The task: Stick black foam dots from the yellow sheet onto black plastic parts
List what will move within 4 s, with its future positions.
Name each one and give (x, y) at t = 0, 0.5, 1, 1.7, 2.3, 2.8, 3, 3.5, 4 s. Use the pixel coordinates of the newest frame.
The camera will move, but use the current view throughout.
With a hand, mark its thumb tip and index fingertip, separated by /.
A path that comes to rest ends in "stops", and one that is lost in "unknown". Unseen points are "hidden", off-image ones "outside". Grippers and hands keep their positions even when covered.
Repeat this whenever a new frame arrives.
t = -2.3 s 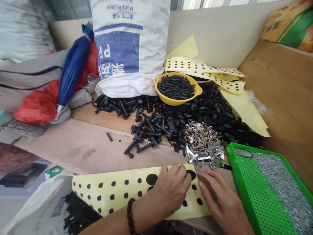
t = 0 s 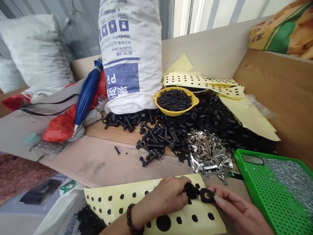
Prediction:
black foam ring dot: (207, 195) (206, 198) (203, 198) (204, 198) (203, 199) (203, 200) (202, 200) (203, 200) (200, 204)
black plastic lever part: (190, 191) (196, 194) (195, 195) (196, 195) (196, 196) (196, 196) (195, 196) (194, 195) (195, 201)
left hand: (184, 196)/(191, 194) (186, 194)/(197, 188) (191, 192)/(199, 195) (192, 192)/(200, 194) (194, 192)/(200, 193) (196, 197)/(200, 194) (194, 196)/(199, 193) (195, 199)/(201, 195) (198, 200)/(203, 200)
right hand: (216, 197)/(216, 204) (214, 197)/(220, 211) (210, 197)/(216, 209) (209, 196)/(216, 208) (209, 198)/(215, 209) (209, 197)/(214, 209) (207, 197)/(213, 208) (209, 197)/(212, 206) (204, 203)/(211, 211)

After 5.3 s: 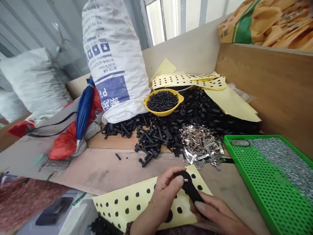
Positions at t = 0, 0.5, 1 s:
yellow sheet with mostly small black dots: (153, 201) (153, 201) (158, 208)
black foam ring dot: (184, 180) (166, 196) hidden
black plastic lever part: (191, 191) (174, 207) hidden
left hand: (184, 178)/(186, 174) (167, 185)/(166, 190) (104, 207)/(95, 197)
right hand: (193, 201)/(190, 212) (178, 216)/(183, 233) (199, 225)/(192, 201)

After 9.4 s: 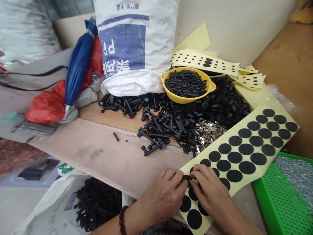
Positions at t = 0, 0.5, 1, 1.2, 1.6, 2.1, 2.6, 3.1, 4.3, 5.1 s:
yellow sheet full of large black foam dots: (237, 160) (235, 163) (250, 164) stops
black foam ring dot: (187, 180) (185, 186) (191, 189) (198, 177) (209, 182) (209, 182) (208, 182) (207, 183) (207, 183) (176, 191)
black plastic lever part: hidden hidden (164, 148) (169, 152) (183, 169) (192, 182) (189, 185) (189, 186) (195, 177) (170, 187)
left hand: (183, 193)/(186, 187) (174, 188)/(177, 188) (157, 150)/(161, 152) (166, 159)/(168, 150) (185, 174)/(186, 164) (198, 186)/(205, 179) (195, 180)/(203, 175) (200, 180)/(203, 177) (203, 180)/(205, 178) (177, 186)/(173, 184)
right hand: (194, 179)/(189, 180) (192, 188)/(192, 195) (200, 186)/(201, 194) (204, 178)/(206, 187) (214, 177)/(216, 189) (214, 179)/(218, 191) (213, 179)/(217, 191) (210, 179)/(217, 190) (210, 182)/(213, 192) (198, 187)/(189, 184)

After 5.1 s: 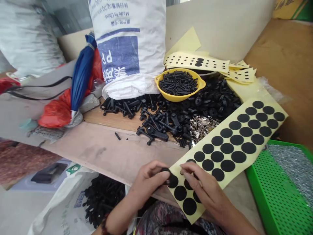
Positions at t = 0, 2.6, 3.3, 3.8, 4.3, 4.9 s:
black plastic lever part: hidden hidden (126, 118) (172, 165) (185, 170) (185, 172)
left hand: (168, 172)/(168, 173) (138, 130)/(131, 119) (131, 128)/(128, 120) (171, 171)/(178, 157) (188, 179)/(196, 166) (186, 180)/(194, 166)

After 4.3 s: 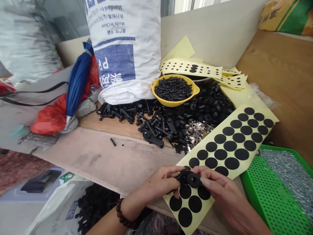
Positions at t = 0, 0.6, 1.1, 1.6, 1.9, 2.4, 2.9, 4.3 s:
yellow sheet full of large black foam dots: (225, 157) (225, 157) (225, 157) (225, 157) (225, 157) (225, 157) (225, 157) (210, 159)
black foam ring dot: (194, 180) (191, 181) (192, 181) (190, 182) (187, 186) (180, 183) (134, 203) hidden
black plastic lever part: (181, 178) (181, 180) (181, 180) (183, 179) (183, 182) (177, 181) (128, 206) hidden
left hand: (183, 188)/(192, 174) (182, 189)/(190, 173) (185, 185)/(190, 175) (188, 183)/(189, 177) (187, 183)/(188, 181) (183, 179)/(182, 179) (135, 218)/(142, 200) (170, 198)/(171, 196)
right hand: (200, 176)/(205, 188) (197, 178)/(204, 189) (198, 179)/(204, 190) (196, 180)/(202, 191) (192, 183)/(197, 192) (192, 177)/(183, 174) (195, 193)/(188, 186) (181, 191)/(177, 193)

